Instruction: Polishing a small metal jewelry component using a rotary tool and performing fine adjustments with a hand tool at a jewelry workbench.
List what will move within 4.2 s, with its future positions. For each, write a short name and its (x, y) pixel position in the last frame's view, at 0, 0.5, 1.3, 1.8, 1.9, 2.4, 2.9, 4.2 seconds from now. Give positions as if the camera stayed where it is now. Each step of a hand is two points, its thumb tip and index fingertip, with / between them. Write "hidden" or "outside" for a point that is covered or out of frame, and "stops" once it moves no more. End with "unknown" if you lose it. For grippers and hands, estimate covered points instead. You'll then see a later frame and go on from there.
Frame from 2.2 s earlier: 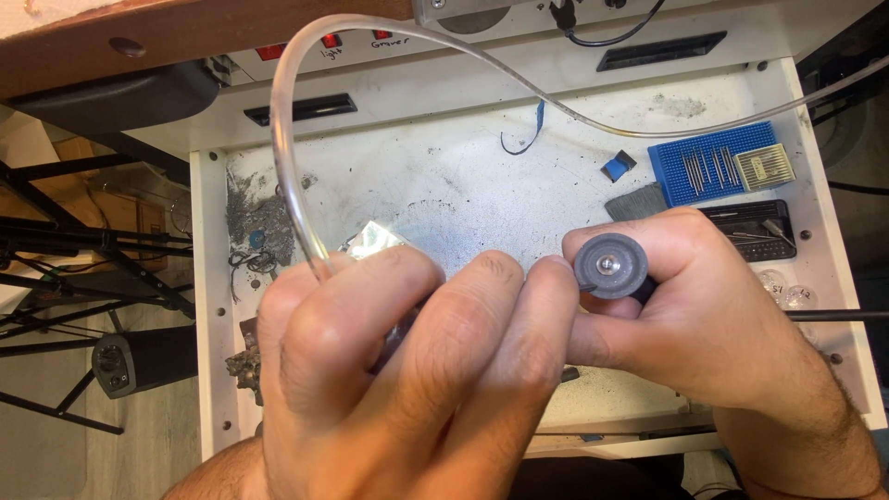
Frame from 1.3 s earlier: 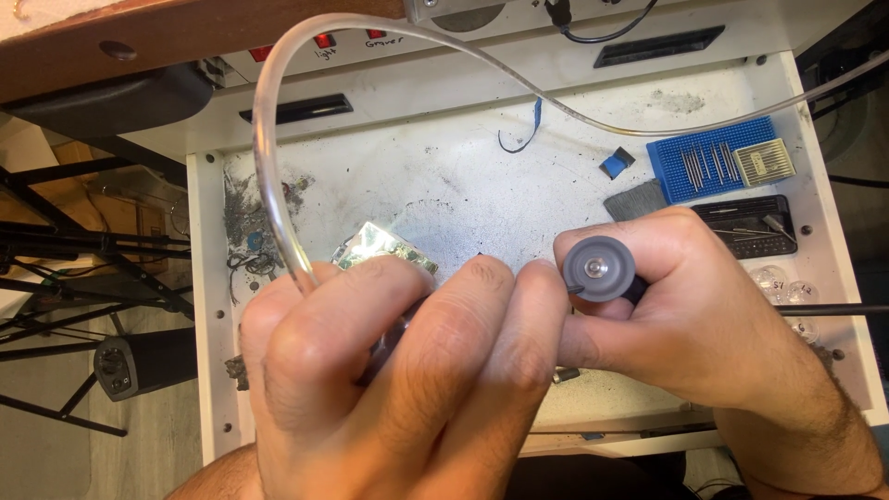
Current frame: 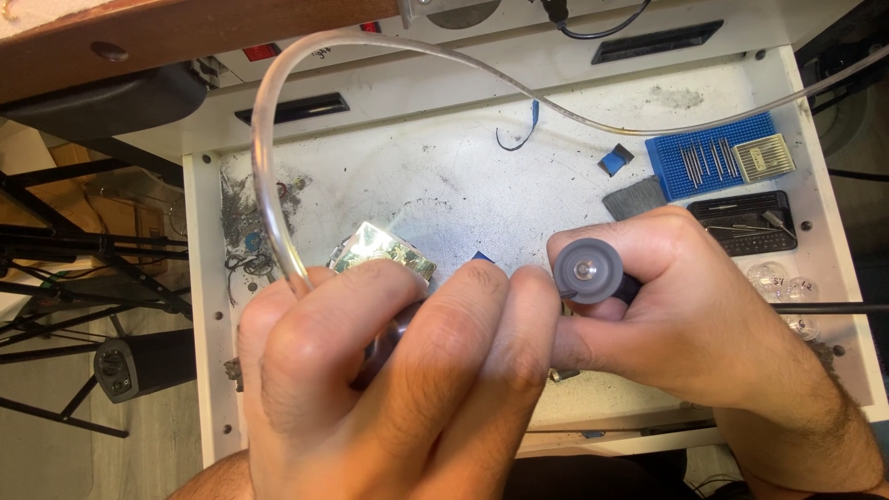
left hand: (504, 261)/(517, 282) (515, 254)/(517, 274) (503, 256)/(518, 277) (495, 261)/(518, 278) (496, 260)/(518, 279) (488, 255)/(518, 280) (468, 256)/(513, 283) (473, 252)/(510, 285)

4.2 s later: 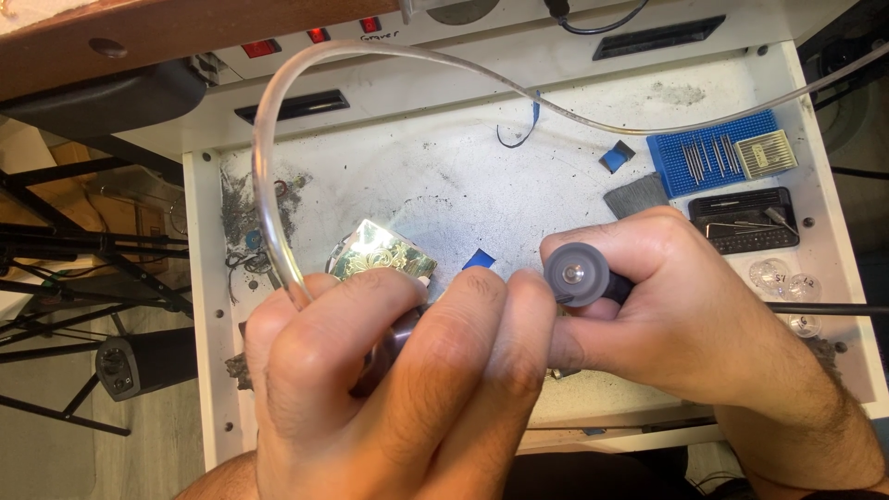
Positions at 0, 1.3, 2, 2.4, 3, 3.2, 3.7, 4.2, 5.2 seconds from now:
rotary tool with gray polishing wheel: (583, 278) (582, 279) (578, 280) (605, 274) (648, 308) (642, 303) (637, 294) (610, 293) (614, 294)
steel graver handpiece with clear air hose: (393, 342) (390, 342) (441, 325) (468, 315) (516, 349) (514, 345) (514, 329) (498, 323) (450, 344)
left hand: (472, 249)/(510, 282) (466, 251)/(508, 278) (491, 277)/(507, 261) (528, 325)/(510, 298) (558, 362)/(559, 363) (556, 359)/(557, 361) (549, 339)/(553, 349) (542, 323)/(532, 293) (504, 313)/(528, 261)
right hand: (518, 337)/(629, 315) (520, 334)/(626, 315) (500, 345)/(615, 319) (503, 370)/(633, 325) (519, 411)/(673, 356) (522, 408)/(675, 347) (523, 393)/(660, 345) (505, 381)/(640, 343) (502, 366)/(641, 335)

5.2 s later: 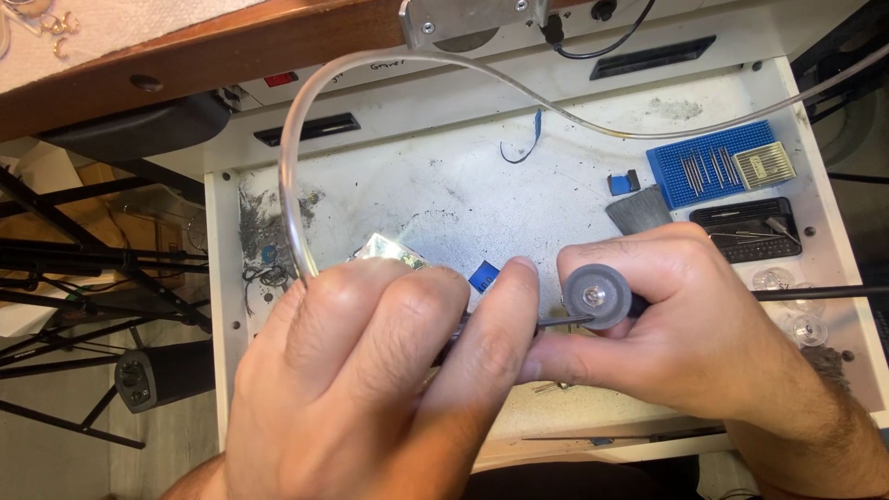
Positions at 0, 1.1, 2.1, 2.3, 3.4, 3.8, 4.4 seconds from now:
rotary tool with gray polishing wheel: (603, 299) hidden (618, 277) (613, 289) (606, 295) (594, 286) (590, 283)
steel graver handpiece with clear air hose: (451, 337) hidden (485, 261) (481, 274) (478, 273) hidden hidden
left hand: (496, 310)/(518, 268) (408, 330)/(403, 295) (520, 354)/(488, 246) (507, 320)/(495, 287) (525, 324)/(475, 216) unknown
right hand: (503, 367)/(628, 336) (593, 268)/(670, 265) (517, 323)/(517, 283) (503, 330)/(514, 285) (506, 378)/(575, 345) (499, 352)/(551, 327) (503, 379)/(520, 321)

